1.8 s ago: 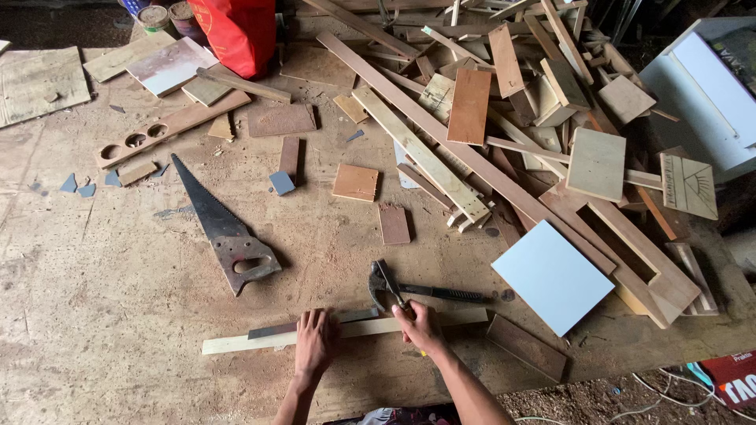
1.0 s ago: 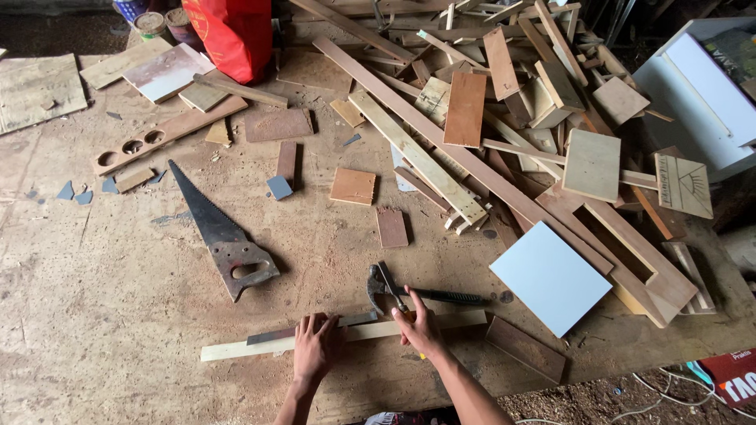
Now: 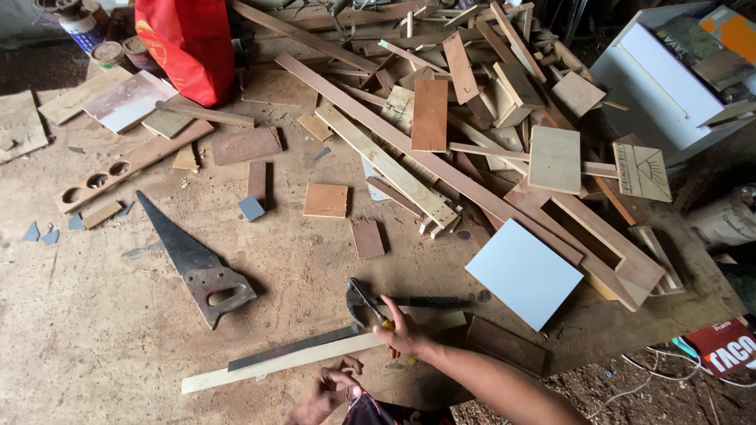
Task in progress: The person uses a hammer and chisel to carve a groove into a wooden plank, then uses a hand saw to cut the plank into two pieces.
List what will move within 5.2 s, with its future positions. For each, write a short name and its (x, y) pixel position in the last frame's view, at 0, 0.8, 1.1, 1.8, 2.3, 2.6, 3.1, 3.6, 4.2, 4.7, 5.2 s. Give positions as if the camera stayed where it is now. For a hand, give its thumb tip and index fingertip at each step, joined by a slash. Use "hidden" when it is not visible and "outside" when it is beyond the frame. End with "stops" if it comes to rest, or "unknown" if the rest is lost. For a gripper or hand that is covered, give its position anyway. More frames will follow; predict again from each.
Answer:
yellow-handled chisel: (383, 319) (375, 310) (358, 326) (345, 339) (344, 316) (366, 322) stops
black claw hammer: (393, 301) (393, 301) (393, 301) (393, 301) (389, 291) (393, 243) (396, 213) (394, 218) (393, 220) (447, 237) (491, 250)
small dark brown wood block with a broken end: (367, 238) (367, 238) (367, 238) (367, 238) (367, 238) (372, 219) (373, 220) (366, 218) (361, 218) (368, 228) (368, 228)
left hand: (361, 403)/(363, 397) (374, 317)/(376, 316) (380, 326)/(379, 322) (377, 361)/(369, 329) (378, 346)/(356, 308) (379, 360)/(375, 317) (373, 407)/(362, 403) (371, 400)/(369, 398) (393, 391)/(381, 383) (413, 327)/(408, 340) (459, 278)/(448, 285)
right hand: (375, 330)/(384, 294) (392, 311)/(385, 304) (411, 324)/(393, 321) (416, 341)/(410, 328) (400, 303)/(401, 292) (401, 253)/(404, 240) (399, 230)/(402, 230) (393, 234)/(401, 235) (395, 229)/(401, 234) (442, 247)/(442, 257) (487, 256)/(476, 260)

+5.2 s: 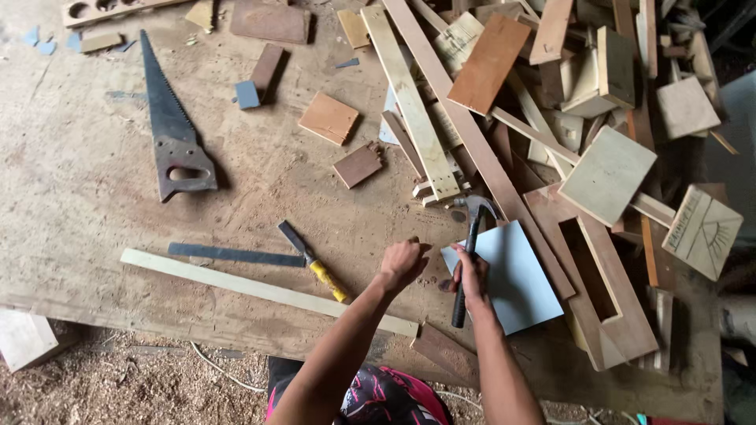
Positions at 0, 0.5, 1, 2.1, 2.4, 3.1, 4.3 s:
black claw hammer: (470, 244) (480, 259) (556, 334) (576, 306) (483, 264) (332, 288) (351, 283)
left hand: (427, 258)/(414, 258) (436, 287)/(434, 279) (492, 327)/(484, 323) (482, 312)/(474, 309) (375, 296)/(370, 303) (262, 357)/(267, 354) (241, 354)/(246, 351)
right hand: (462, 250)/(450, 247) (462, 271)/(463, 275) (533, 329)/(525, 339) (563, 302)/(543, 310) (461, 255)/(466, 284) (320, 287)/(341, 304) (339, 294)/(357, 303)

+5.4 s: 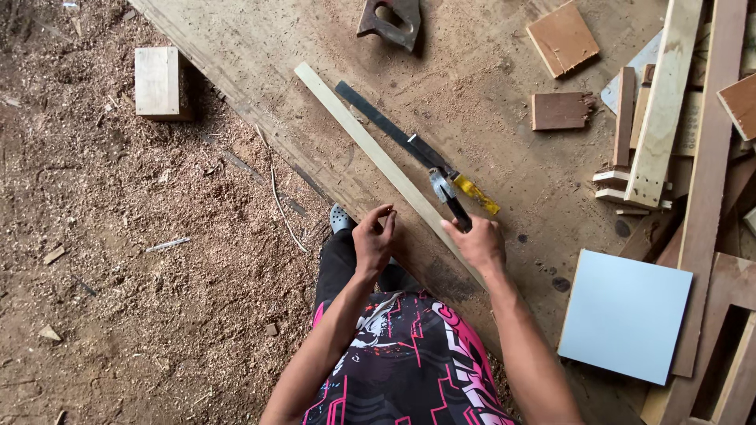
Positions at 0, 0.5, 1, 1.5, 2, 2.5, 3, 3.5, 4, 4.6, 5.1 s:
black claw hammer: (458, 213) (457, 205) (455, 206) (450, 209) (438, 215) (482, 215) (491, 204) (511, 195) (511, 198) (502, 207) (499, 208)
long pale wooden strip: (392, 174) (392, 174) (391, 176) (392, 176) (374, 165) (387, 171) (394, 162) (388, 149) (393, 152) (378, 144) (368, 139)
left hand: (393, 215)/(389, 205) (388, 210)/(393, 216) (398, 207)/(387, 218) (394, 205)/(385, 218) (415, 209)/(393, 217) (387, 177)/(368, 185) (384, 162)/(366, 174) (378, 159)/(363, 171) (377, 159)/(366, 169) (362, 152)/(378, 152) (362, 159)/(376, 158)
right hand: (445, 223)/(455, 232) (441, 220)/(448, 225) (441, 223)/(445, 227) (428, 232)/(445, 230) (422, 233)/(437, 230) (460, 242)/(460, 245) (466, 242)/(463, 239) (480, 242)/(479, 237) (480, 249)/(479, 243) (473, 256)/(474, 247) (473, 248)/(472, 241)

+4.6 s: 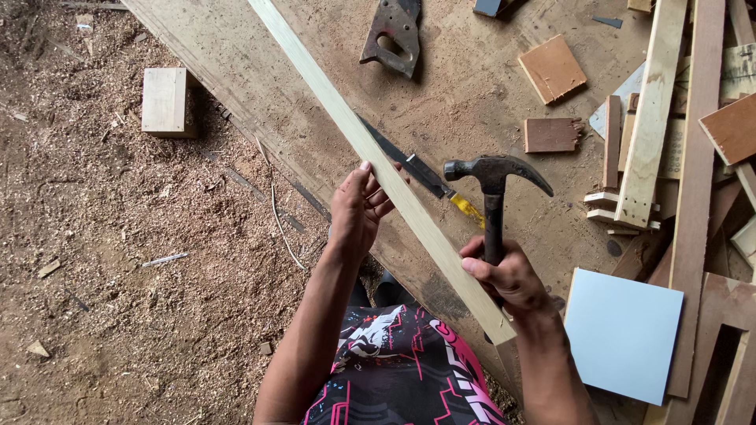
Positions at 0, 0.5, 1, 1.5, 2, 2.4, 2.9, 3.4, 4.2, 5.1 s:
black claw hammer: (494, 222) (491, 223) (486, 225) (461, 230) (500, 178) (495, 162) (495, 162) (495, 162) (477, 151) (415, 192)
long pale wooden strip: (378, 159) (369, 155) (363, 154) (371, 184) (361, 187) (365, 185) (365, 179) stops
left hand: (363, 165)/(378, 165) (363, 171)/(376, 172) (360, 168)/(373, 173) (372, 191)/(359, 204) (373, 204)/(364, 212) (376, 203)/(364, 210) (377, 204)/(360, 210) (378, 205)/(362, 211) (359, 190)/(359, 181) (365, 191)/(367, 182)
right hand: (465, 267)/(466, 259) (465, 259)/(465, 254) (461, 258)/(460, 254) (443, 251)/(447, 258) (494, 183)/(499, 188) (406, 156)/(411, 140) (390, 158)/(394, 144) (391, 160)/(394, 155) (472, 152)/(478, 154) (407, 191)/(409, 192)

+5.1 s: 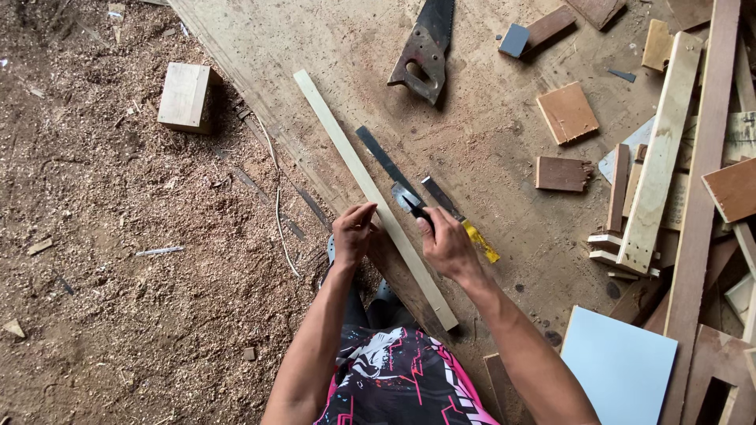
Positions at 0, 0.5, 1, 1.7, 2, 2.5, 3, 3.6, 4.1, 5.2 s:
black claw hammer: (428, 220) (410, 226) (408, 230) (424, 239) (430, 241) (425, 249) (435, 257) (417, 231) (379, 203) (378, 199)
left hand: (374, 212)/(377, 203) (372, 211)/(373, 202) (371, 211)/(373, 202) (378, 213)/(377, 210) (376, 216)/(378, 210) (338, 201)/(342, 196) (284, 125)/(292, 129) (307, 122)/(313, 120) (310, 125)/(316, 122) (313, 124)/(319, 122)
right hand: (420, 219)/(420, 218) (401, 226)/(406, 222) (399, 226)/(405, 222) (398, 240)/(422, 233) (403, 242)/(427, 238) (397, 243)/(426, 239) (403, 249)/(433, 242) (392, 222)/(410, 224) (356, 193)/(377, 186) (356, 188)/(373, 188)

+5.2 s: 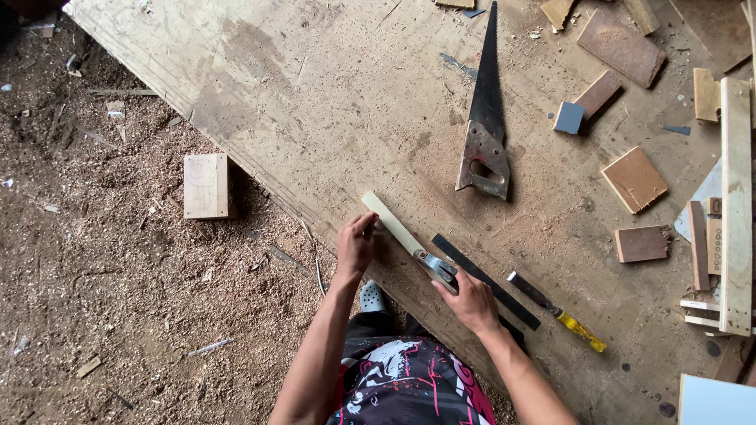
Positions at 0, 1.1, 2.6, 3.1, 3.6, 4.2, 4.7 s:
yellow-handled chisel: (558, 313) (558, 313) (558, 313) (558, 313) (527, 307) (493, 295) (341, 226)
black claw hammer: (458, 289) (419, 248) (452, 261) (574, 297) (605, 310) (561, 309) (460, 247)
left hand: (374, 222)/(377, 217) (375, 230)/(379, 217) (407, 262)/(396, 269) (493, 302)/(503, 279) (529, 319)/(529, 304) (476, 275)/(459, 264) (345, 209)/(331, 205)
right hand: (436, 284)/(449, 277) (401, 245)/(415, 239) (438, 252)/(450, 253) (566, 295)/(578, 289) (603, 306)/(601, 301) (559, 294)/(550, 295) (436, 247)/(453, 240)

